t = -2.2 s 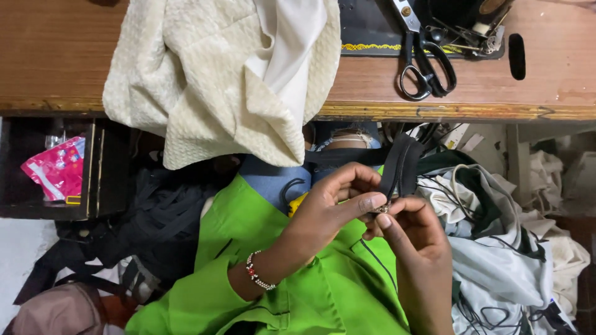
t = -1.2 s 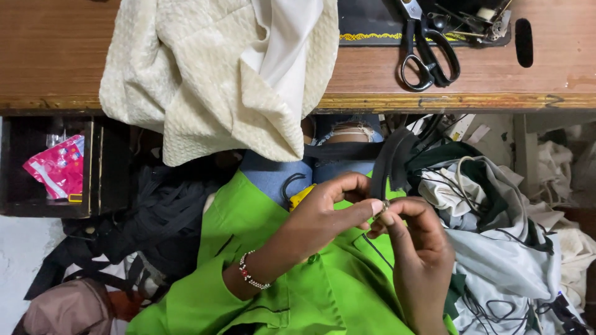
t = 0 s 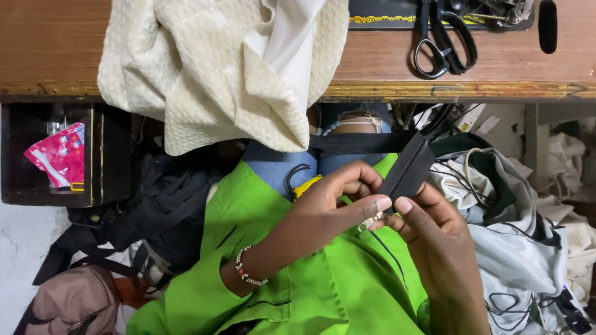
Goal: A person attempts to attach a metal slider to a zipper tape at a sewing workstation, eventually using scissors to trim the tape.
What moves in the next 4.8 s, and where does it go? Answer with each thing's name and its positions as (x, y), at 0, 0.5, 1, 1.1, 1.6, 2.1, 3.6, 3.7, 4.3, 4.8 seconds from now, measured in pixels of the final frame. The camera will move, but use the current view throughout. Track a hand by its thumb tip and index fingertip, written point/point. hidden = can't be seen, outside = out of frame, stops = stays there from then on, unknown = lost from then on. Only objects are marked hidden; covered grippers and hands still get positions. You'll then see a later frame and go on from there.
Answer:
black zipper tape: (410, 166) (411, 171) (409, 170) (409, 172) (414, 173) (413, 178) (411, 176) (412, 176) (412, 178) (413, 173)
metal zipper slider: (372, 221) (368, 225) (376, 228) (376, 228) (386, 222) (382, 231) (381, 217) (381, 217) (381, 223) (379, 222)
left hand: (388, 202)/(382, 198) (385, 209)/(376, 207) (388, 210)/(382, 214) (387, 209)/(381, 213) (386, 202)/(382, 202) (387, 211)/(388, 215) (379, 212)/(377, 211) (380, 213)/(376, 210) (384, 215)/(377, 212) (383, 207)/(380, 201)
right hand: (401, 201)/(386, 183) (395, 209)/(386, 197) (395, 214)/(391, 207) (395, 215)/(392, 205) (400, 214)/(397, 197) (395, 219)/(392, 209) (396, 220)/(391, 199) (395, 219)/(391, 203) (393, 218)/(390, 204) (400, 213)/(396, 211)

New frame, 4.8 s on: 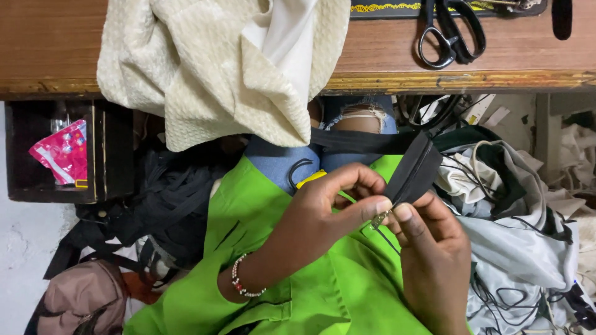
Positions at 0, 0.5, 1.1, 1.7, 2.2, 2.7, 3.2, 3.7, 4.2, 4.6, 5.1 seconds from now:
black zipper tape: (416, 167) (419, 174) (416, 178) (422, 181) (426, 181) (429, 183) (423, 182) (410, 177) stops
metal zipper slider: (381, 218) (390, 218) (386, 226) (382, 220) (384, 216) (385, 216) (385, 217) (368, 204) stops
left hand: (385, 203)/(382, 197) (385, 214)/(382, 200) (388, 217)/(374, 214) (378, 211)/(381, 202) (382, 207)/(384, 196) (383, 211)/(387, 203) (378, 209)/(383, 200) (358, 201)/(373, 193) (368, 202)/(373, 196) (366, 196)/(374, 189) (366, 194)/(376, 186)
right hand: (403, 209)/(399, 207) (407, 211)/(403, 185) (401, 215)/(402, 210) (399, 216)/(408, 217) (403, 217)/(414, 221) (401, 215)/(410, 224) (400, 218)/(401, 222) (378, 207)/(388, 228) (378, 208)/(382, 216) (386, 202)/(381, 205) (383, 202)/(378, 192)

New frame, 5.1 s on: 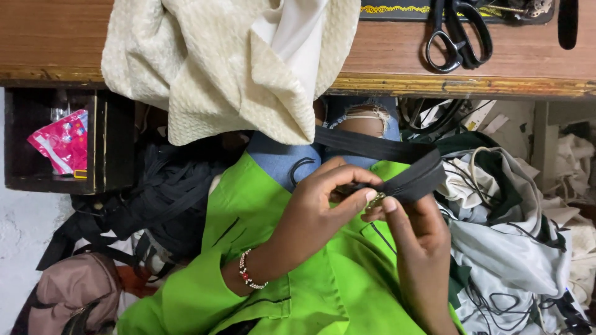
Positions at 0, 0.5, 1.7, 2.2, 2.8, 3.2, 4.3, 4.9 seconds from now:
black zipper tape: (419, 174) (421, 174) (402, 158) (405, 152) (415, 168) (411, 176) (357, 179) (363, 231)
metal zipper slider: (375, 200) (381, 195) (386, 209) (401, 200) (397, 212) (396, 219) (389, 224) (388, 214)
left hand: (372, 192)/(382, 186) (373, 192)/(371, 191) (381, 217)/(370, 223) (391, 208)/(388, 226) (388, 216)/(380, 244) (389, 216)/(401, 207) (373, 215)/(391, 212) (378, 211)/(389, 203)
right hand: (388, 202)/(383, 191) (385, 201)/(381, 213) (394, 213)/(395, 211) (415, 197)/(415, 194) (402, 214)/(407, 204) (398, 219)/(410, 214) (398, 230)/(405, 232) (399, 220)/(397, 216)

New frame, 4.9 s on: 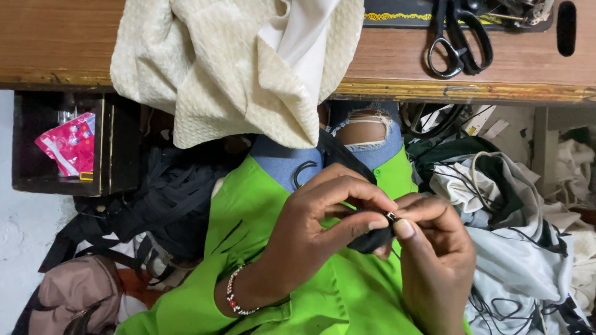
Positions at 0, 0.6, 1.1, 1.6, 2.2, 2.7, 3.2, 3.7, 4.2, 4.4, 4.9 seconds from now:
black zipper tape: (368, 234) (396, 147) (398, 124) (376, 101) (382, 130) (430, 146) (449, 129) (434, 132) (434, 126) (436, 129) (430, 135)
metal zipper slider: (392, 218) (389, 130) (398, 98) (379, 94) hidden hidden hidden hidden hidden hidden hidden
left hand: (383, 215)/(393, 206) (387, 136)/(379, 134) (391, 75)/(405, 82) (406, 63)/(412, 74) (393, 79)/(401, 82) (413, 107)/(414, 109) (441, 86)/(442, 89) (421, 84)/(420, 90) (422, 83)/(423, 86) (424, 87)/(426, 89) (417, 97)/(420, 98)
right hand: (403, 224)/(400, 220) (463, 111)/(455, 101) (405, 109)/(382, 116) (392, 123)/(368, 113) (391, 106)/(371, 107) (593, 5)/outside outside outside (533, 3)/(531, 5) outside (523, 4)/outside

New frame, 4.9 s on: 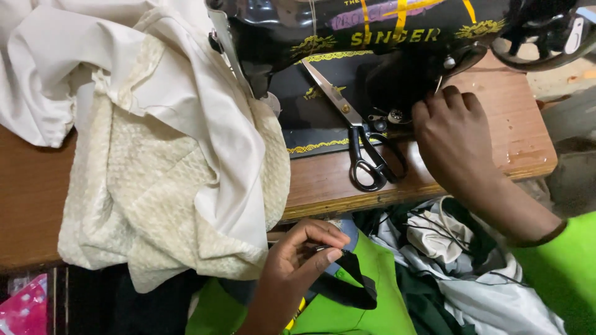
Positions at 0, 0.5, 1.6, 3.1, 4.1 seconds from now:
black zipper tape: (356, 289) (345, 294) (357, 292) outside outside
metal zipper slider: hidden hidden (338, 257) outside outside
thin metal needle: hidden hidden (394, 254) (357, 332) outside
left hand: (337, 250)/(341, 248) (324, 258)/(328, 259) (333, 257)/(335, 255) outside outside
right hand: (415, 122)/(428, 116) (430, 119)/(433, 113) (402, 249)/(400, 253) outside/(353, 333) outside/(350, 328)

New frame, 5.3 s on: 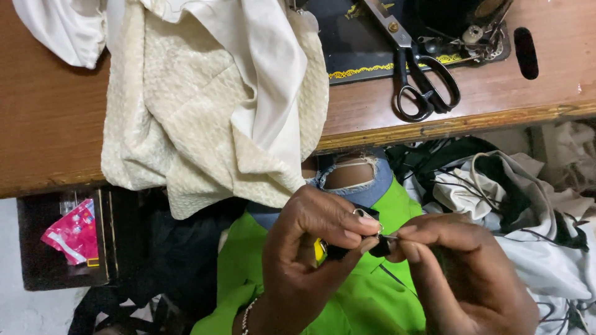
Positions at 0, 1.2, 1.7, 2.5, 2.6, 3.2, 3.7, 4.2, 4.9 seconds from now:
black zipper tape: (341, 251) (359, 233) (353, 231) (352, 217) (340, 234) (373, 273) (360, 231) (343, 218) (328, 214)
metal zipper slider: (375, 225) (367, 219) (358, 221) (355, 200) (372, 219) (375, 264) (358, 261) (347, 244) (340, 236)
thin metal needle: (392, 238) (417, 236) hidden hidden hidden hidden hidden hidden hidden
left hand: (371, 239)/(350, 244) (364, 221)/(338, 219) (351, 221)/(329, 224) (350, 204)/(335, 211) (364, 222)/(353, 229) (361, 278)/(349, 278) (351, 252)/(361, 259) (358, 252)/(365, 225) (348, 244)/(348, 227)
right hand: (409, 247)/(410, 235) (436, 239)/(431, 231) (503, 42)/(506, 41) (362, 224)/(365, 196) (371, 228)/(374, 207) (384, 263)/(384, 250) (388, 265)/(361, 263) (444, 37)/(441, 27) (417, 28)/(418, 21)

